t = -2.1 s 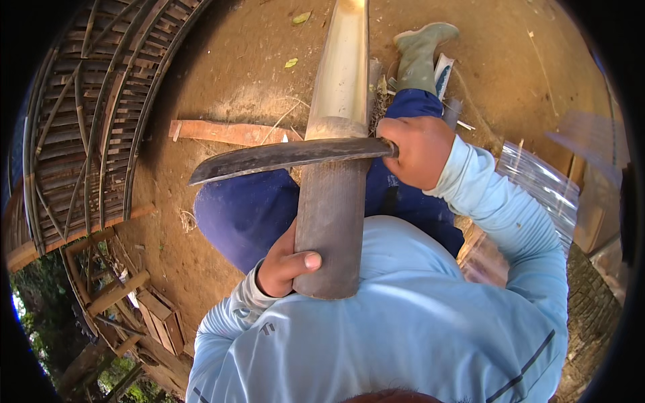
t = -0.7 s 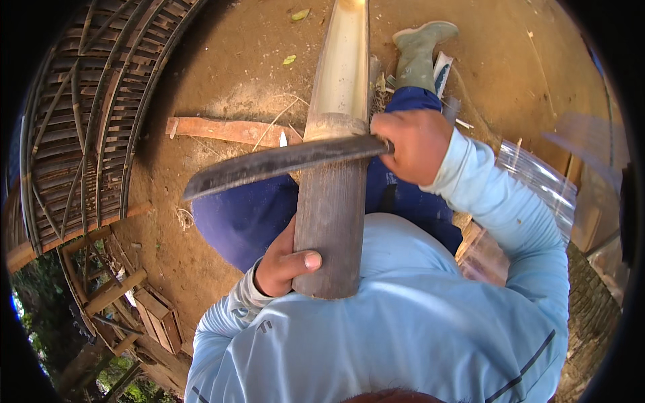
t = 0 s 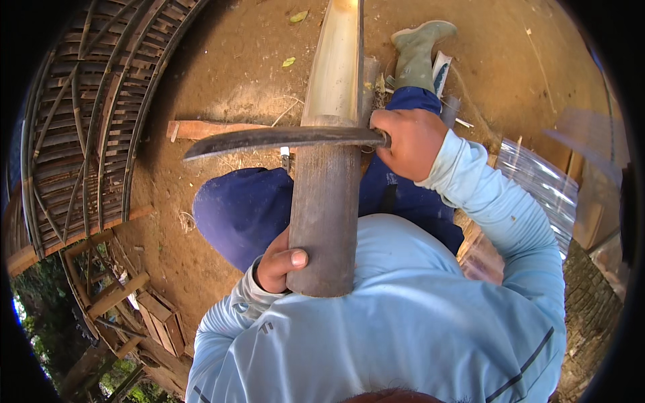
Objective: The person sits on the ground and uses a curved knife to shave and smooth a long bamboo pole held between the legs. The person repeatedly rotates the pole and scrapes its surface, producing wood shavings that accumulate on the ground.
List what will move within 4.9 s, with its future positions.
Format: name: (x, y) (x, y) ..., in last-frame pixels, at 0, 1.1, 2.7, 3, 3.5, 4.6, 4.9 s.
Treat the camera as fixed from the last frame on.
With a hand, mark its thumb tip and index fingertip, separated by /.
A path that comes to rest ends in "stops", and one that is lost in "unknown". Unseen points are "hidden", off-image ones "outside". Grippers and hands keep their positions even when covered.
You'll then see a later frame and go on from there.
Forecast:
long notched bamboo pole: (332, 119) (325, 120) (313, 119) (311, 120) (309, 122) (318, 110) (315, 121)
long curved knife: (292, 137) (286, 139) (275, 144) (272, 146) (264, 158) (278, 130) (272, 144)
left hand: (303, 256)/(333, 216) (286, 253)/(337, 220) (252, 243)/(330, 217) (251, 243)/(326, 213) (241, 234)/(321, 211) (266, 238)/(331, 219) (262, 241)/(329, 222)
right hand: (384, 146)/(381, 134) (377, 149)/(376, 135) (366, 143)/(361, 128) (365, 143)/(360, 128) (358, 154)/(354, 136) (365, 142)/(360, 127) (362, 148)/(358, 134)

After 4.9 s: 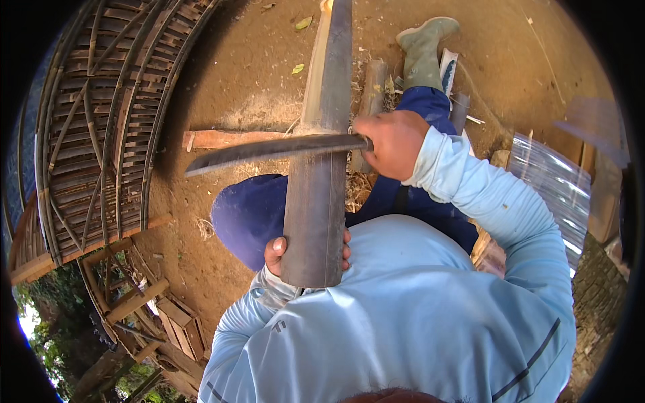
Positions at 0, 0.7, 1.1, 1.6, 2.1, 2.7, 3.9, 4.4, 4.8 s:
long curved knife: (284, 147) (289, 149) (287, 153) (286, 133) (287, 141) (285, 128) (278, 148) (281, 135) (277, 157)
left hand: (277, 240)/(342, 221) (277, 233)/(341, 213) (278, 233)/(342, 214) (273, 233)/(338, 212) (276, 233)/(339, 212) (272, 236)/(338, 210) (266, 236)/(336, 199) stops
right hand: (372, 147)/(367, 134) (373, 143)/(368, 131) (372, 141)/(367, 129) (370, 139)/(365, 126) (371, 138)/(367, 127) (368, 138)/(364, 127) (362, 141)/(359, 130) (361, 140)/(358, 128) (357, 140)/(353, 130)

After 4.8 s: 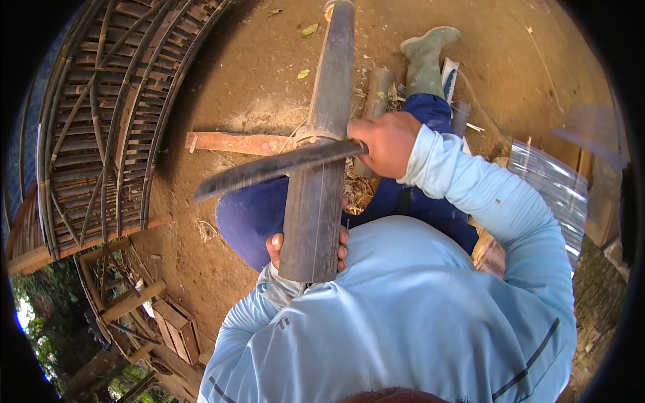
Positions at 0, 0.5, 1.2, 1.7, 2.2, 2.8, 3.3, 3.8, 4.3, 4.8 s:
long notched bamboo pole: (326, 126) (327, 119) (328, 125) (327, 121) (325, 126) (315, 124) (303, 127) (295, 122) (293, 114) (298, 121)
long curved knife: (286, 162) (290, 133) (286, 149) (286, 142) (286, 154) (276, 143) (267, 154) (258, 142) (262, 130) (264, 143)
left hand: (273, 239)/(341, 205) (270, 236)/(341, 208) (267, 228)/(340, 215) (266, 226)/(340, 214) (268, 229)/(341, 215) (252, 233)/(327, 228) (247, 235)/(316, 231) (245, 233)/(305, 234) (242, 232)/(304, 234) (247, 231)/(313, 234)
right hand: (365, 148)/(361, 137) (366, 144)/(364, 132) (363, 151)/(359, 139) (366, 145)/(362, 135) (365, 148)/(359, 136) (355, 144)/(348, 131) (345, 147)/(342, 135) (335, 149)/(331, 137) (336, 143)/(334, 130) (342, 142)/(335, 130)

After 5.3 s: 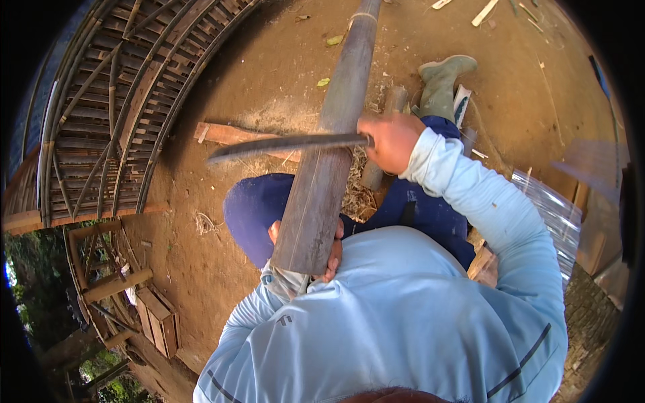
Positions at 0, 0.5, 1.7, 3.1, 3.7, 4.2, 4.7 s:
long notched bamboo pole: (339, 122) (341, 130) (300, 137) (334, 128) (340, 130) (306, 146) (340, 168)
long curved knife: (296, 142) (405, 85) (356, 115) (359, 123) (404, 125) (425, 127) (384, 113)
left hand: (269, 224)/(338, 227) (279, 218)/(347, 222) (219, 354)/(235, 308) (327, 127)/(339, 140) (342, 157)/(322, 107) (321, 142)/(313, 133) (337, 230)/(311, 188)
right hand: (371, 139)/(369, 131) (385, 112)/(381, 118) (346, 150)/(350, 143) (359, 160)/(358, 149) (395, 149)/(392, 149) (411, 157)/(410, 145) (410, 156)/(415, 150)

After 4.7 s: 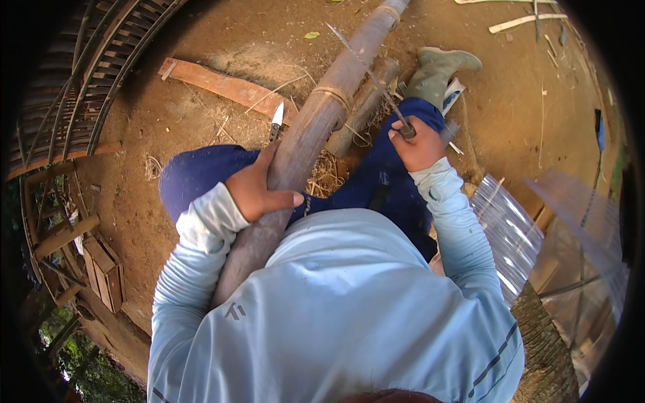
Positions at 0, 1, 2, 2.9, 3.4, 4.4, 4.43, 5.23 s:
long curved knife: (375, 81) (305, 82) (300, 89) (300, 97) (301, 95) (313, 89) (309, 93) (382, 64)
left hand: (295, 200)/(272, 144) (284, 203)/(267, 137) (288, 200)/(269, 137) (289, 199)/(271, 137) (292, 200)/(271, 139) (298, 198)/(274, 139) (298, 198)/(274, 138) (310, 149)/(308, 130)
right hand: (391, 132)/(398, 128) (359, 118)/(361, 108) (358, 117)/(361, 108) (360, 118)/(362, 109) (364, 110)/(365, 101) (374, 106)/(376, 97) (372, 106)/(374, 98) (379, 119)/(383, 114)

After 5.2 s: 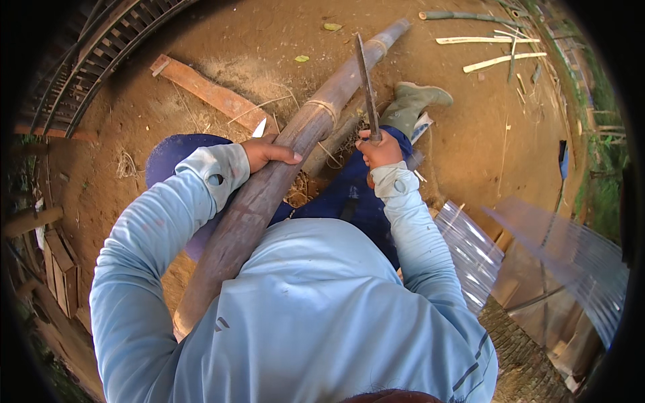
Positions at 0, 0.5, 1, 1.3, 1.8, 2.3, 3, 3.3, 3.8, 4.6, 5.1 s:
long notched bamboo pole: (292, 146) (294, 151) (300, 148) (300, 153) (303, 149) (305, 147) (303, 149) (304, 148) (302, 150) (306, 149) (302, 144)
long curved knife: (368, 93) (292, 129) (303, 121) (304, 125) (327, 106) (324, 91) (325, 93) (318, 98) (301, 110) (353, 103) (382, 101)
left hand: (300, 159)/(293, 145) (292, 183)/(280, 138) (295, 189)/(276, 138) (294, 193)/(277, 138) (297, 188)/(276, 135) (298, 189)/(279, 135) (299, 189)/(279, 134) (299, 189)/(279, 133) (298, 192)/(279, 134) (302, 187)/(282, 134) (300, 145)/(297, 157)
right hand: (358, 142)/(362, 138) (344, 152)/(349, 146) (356, 147)/(355, 137) (354, 151)/(358, 142) (354, 144)/(358, 137) (351, 135)/(354, 129) (354, 135)/(355, 126) (354, 132)/(354, 122) (354, 133)/(355, 126) (366, 127)/(369, 122) (367, 142)/(370, 144)

